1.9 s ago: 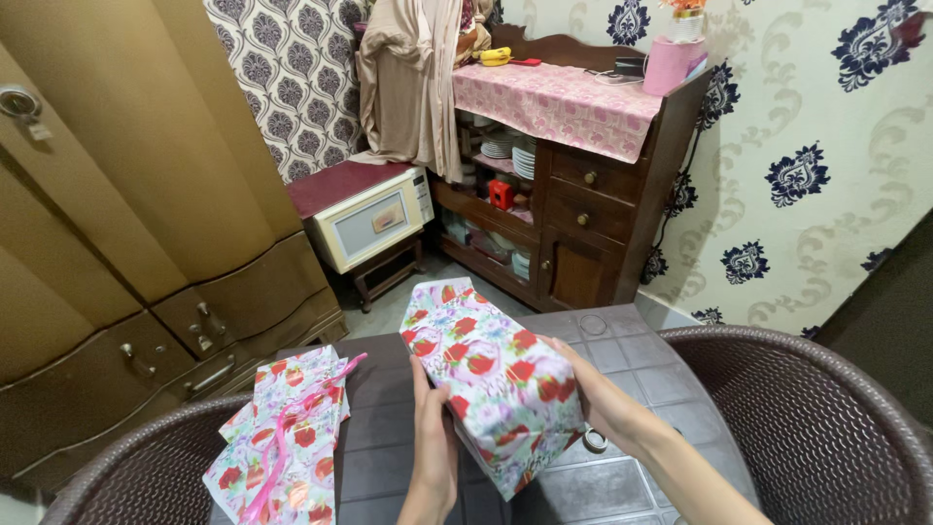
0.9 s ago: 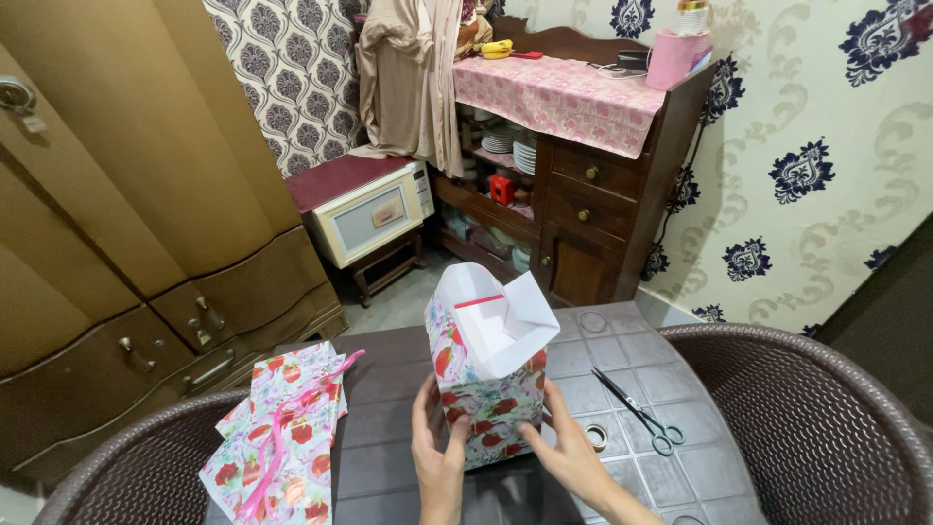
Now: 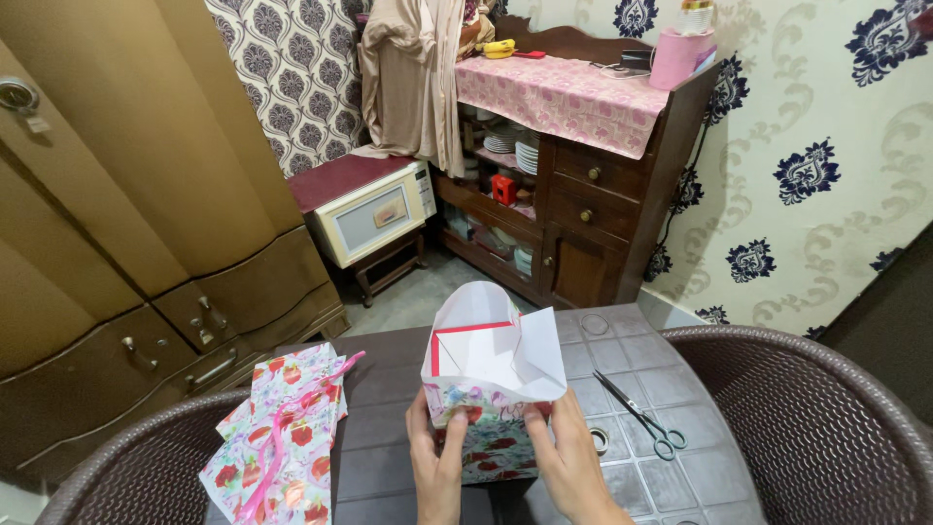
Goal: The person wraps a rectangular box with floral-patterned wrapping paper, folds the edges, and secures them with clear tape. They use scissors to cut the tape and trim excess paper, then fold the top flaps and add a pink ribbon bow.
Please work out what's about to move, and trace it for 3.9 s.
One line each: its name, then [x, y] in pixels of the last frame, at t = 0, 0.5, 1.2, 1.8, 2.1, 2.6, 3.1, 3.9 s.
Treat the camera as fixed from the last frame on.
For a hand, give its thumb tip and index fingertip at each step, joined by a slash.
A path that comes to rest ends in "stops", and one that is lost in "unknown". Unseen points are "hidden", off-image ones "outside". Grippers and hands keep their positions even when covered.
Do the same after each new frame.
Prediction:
box in floral wrapping paper: [490, 386] [486, 392] [480, 397] [455, 410] [442, 408] stops
left hand: [457, 414]/[435, 386] [487, 439]/[470, 375] [476, 421]/[476, 405] [435, 404]/[423, 405] [409, 394]/[397, 384] [408, 414]/[394, 397] [407, 406]/[374, 385] [402, 393]/[316, 380]
right hand: [531, 410]/[533, 385] [533, 401]/[551, 325] [513, 415]/[515, 353] [490, 426]/[504, 369] [483, 409]/[494, 370] [474, 401]/[476, 375] [462, 384]/[466, 373] [496, 366]/[493, 350]

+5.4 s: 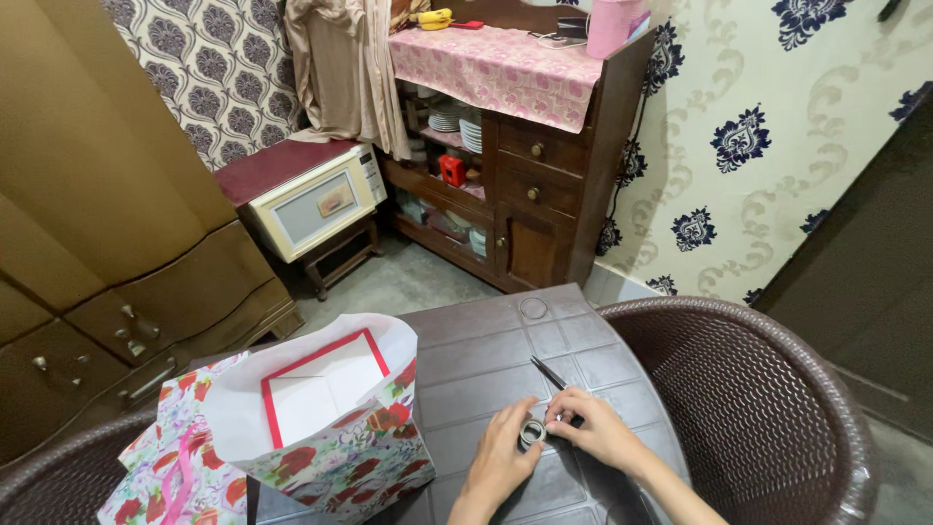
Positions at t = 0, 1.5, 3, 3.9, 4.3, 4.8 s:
scissors with green handles: [557, 382] [582, 403] [584, 436] [583, 436] [597, 416] [579, 407]
small roll of clear tape: [532, 432] [480, 415] [499, 426] [507, 426] stops
left hand: [540, 444]/[533, 400] [497, 416]/[504, 396] [519, 432]/[528, 410] [530, 438]/[541, 416] [516, 434]/[514, 381] [533, 422]/[523, 390]
right hand: [552, 430]/[552, 423] [605, 423]/[603, 414] [611, 479]/[617, 444] [614, 484]/[619, 447] [621, 452]/[622, 419] [601, 426]/[599, 413]

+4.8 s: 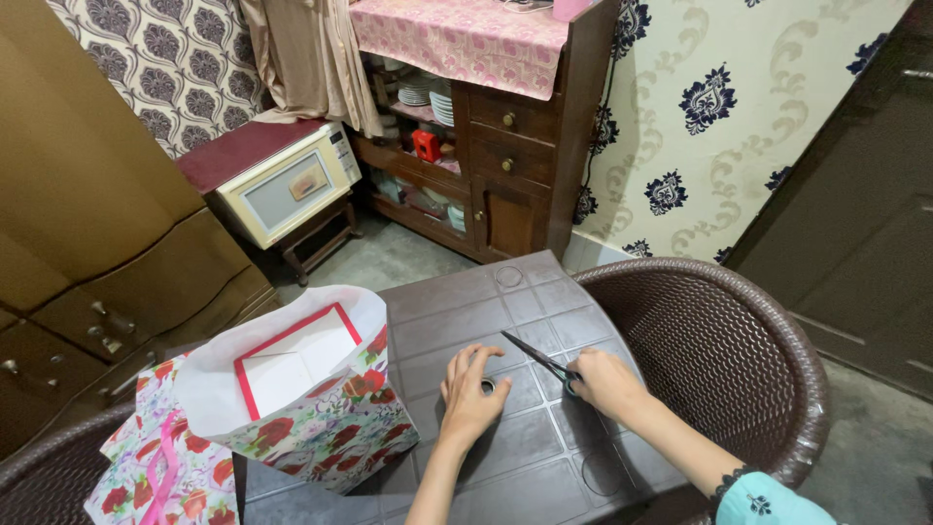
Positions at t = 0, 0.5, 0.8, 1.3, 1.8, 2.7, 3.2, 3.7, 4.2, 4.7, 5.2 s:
box in floral wrapping paper: [306, 394] [306, 394] [306, 394] [306, 394] [322, 381] [325, 388] [331, 387] [334, 394] stops
left hand: [509, 384]/[498, 355] [501, 385]/[503, 354] [485, 386]/[487, 351] [415, 411]/[417, 377] [323, 396]/[279, 344] [373, 363]/[366, 356] [360, 382]/[345, 358] [382, 370]/[364, 351] [367, 353]/[356, 334] [359, 366]/[346, 322] [351, 360]/[331, 315]
right hand: [575, 384]/[573, 372] [514, 363]/[507, 352] [507, 350]/[508, 350] [427, 351]/[424, 303] [368, 389]/[391, 304] [384, 386]/[412, 315] [379, 384]/[396, 309] [381, 384]/[395, 309] [373, 367]/[401, 307] [375, 362]/[404, 295] [363, 376]/[396, 298]

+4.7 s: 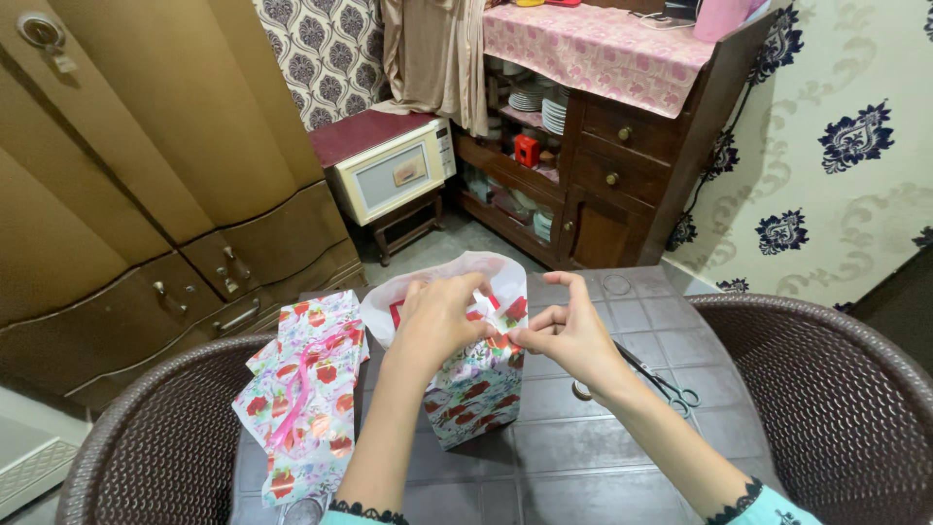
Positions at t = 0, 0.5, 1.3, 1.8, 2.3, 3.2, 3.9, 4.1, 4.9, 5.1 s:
box in floral wrapping paper: [466, 356] [463, 357] [461, 352] [460, 352] [460, 353] [449, 348] [449, 348] [456, 350] [462, 343] [465, 343]
left hand: [495, 336]/[488, 294] [489, 328]/[477, 284] [437, 337]/[343, 290] [426, 346]/[425, 337] [407, 344]/[410, 339] [403, 335]/[414, 350] [440, 365]/[437, 345] [444, 373]/[440, 342] [448, 373]/[448, 339] [454, 378]/[448, 338]
right hand: [516, 334]/[543, 279] [506, 343]/[538, 280] [489, 344]/[536, 276] [489, 344]/[532, 279] [482, 339]/[533, 277] [438, 401]/[447, 312] [466, 360]/[447, 304] [475, 344]/[449, 304] [461, 303]/[451, 323] [456, 305]/[451, 323]

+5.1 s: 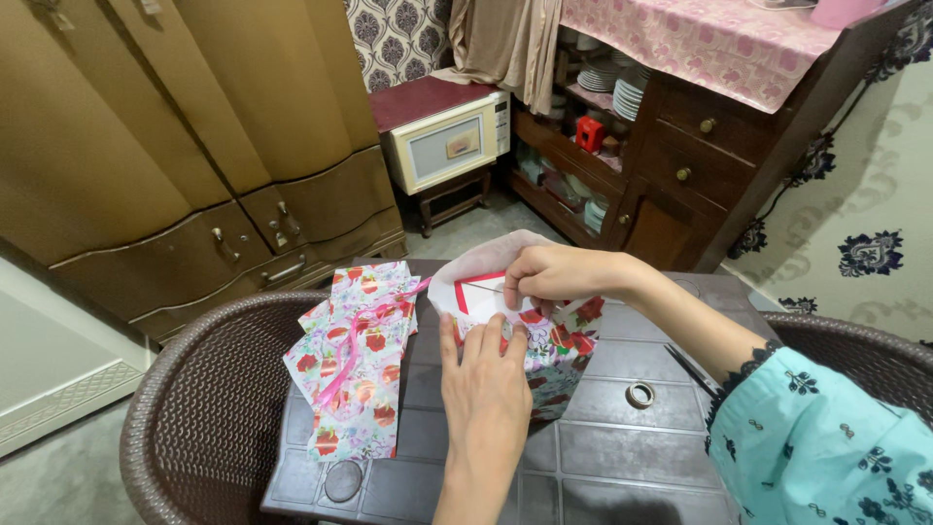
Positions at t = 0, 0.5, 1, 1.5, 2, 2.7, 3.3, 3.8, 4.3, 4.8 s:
box in floral wrapping paper: [525, 332] [525, 331] [527, 329] [527, 325] [526, 320] [499, 337] stops
scissors with green handles: [691, 369] [691, 369] [691, 369] [691, 369] [691, 369] [691, 369] [691, 369] [691, 369] [691, 369] [737, 405]
left hand: [518, 369]/[516, 326] [515, 366]/[513, 324] [516, 363]/[518, 328] [512, 356]/[519, 319] [507, 346]/[514, 287] [672, 387]/[697, 372] [652, 416]/[642, 360] [660, 412]/[644, 349] [665, 414]/[665, 395] [664, 415]/[666, 399]
right hand: [526, 292]/[516, 309] [509, 315]/[513, 301] [509, 311]/[507, 283] [504, 298]/[510, 279] [600, 261]/[594, 243] [685, 343]/[678, 326] [670, 407]/[660, 377] [666, 400]/[663, 393] [678, 390]/[679, 388] [736, 437]/[743, 418]

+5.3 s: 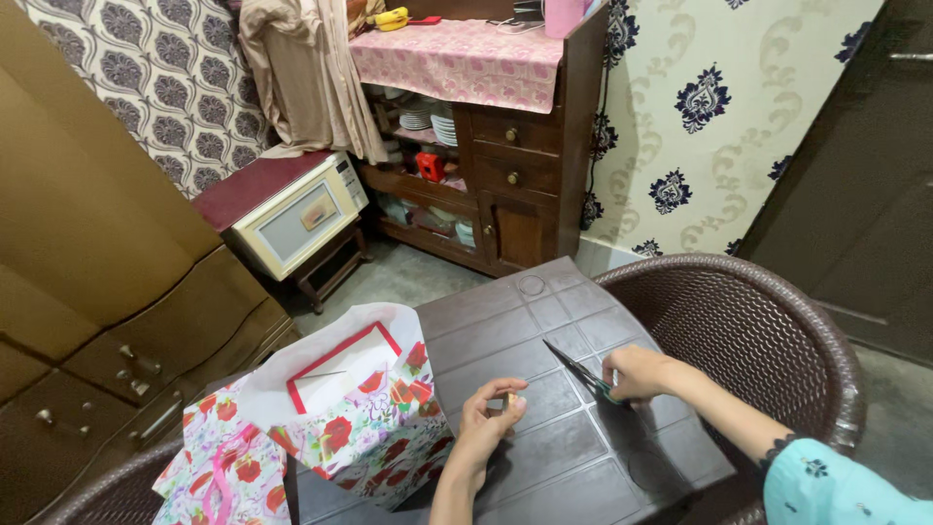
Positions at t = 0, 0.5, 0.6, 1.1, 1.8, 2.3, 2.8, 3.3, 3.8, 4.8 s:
box in floral wrapping paper: [357, 408] [357, 408] [357, 408] [357, 408] [357, 408] [357, 408] [357, 408] [357, 408] [355, 407] [368, 382]
scissors with green handles: [589, 379] [583, 403] [577, 406] [568, 413] [568, 378] [557, 373] [556, 383] stops
left hand: [524, 403]/[525, 390] [513, 402]/[513, 385] [517, 403]/[518, 386] [524, 418]/[521, 396] [507, 421]/[493, 367] [510, 408]/[508, 377] [513, 402]/[507, 368] [446, 396]/[440, 369] [335, 434]/[236, 445] [420, 403]/[399, 403]
right hand: [619, 395]/[615, 387] [624, 446]/[615, 407] [621, 448]/[613, 411] [602, 449]/[600, 419] [601, 391]/[591, 374] [585, 385]/[573, 366] [525, 372]/[524, 367] [461, 344]/[451, 315] [396, 342]/[372, 290] [433, 341]/[446, 287]

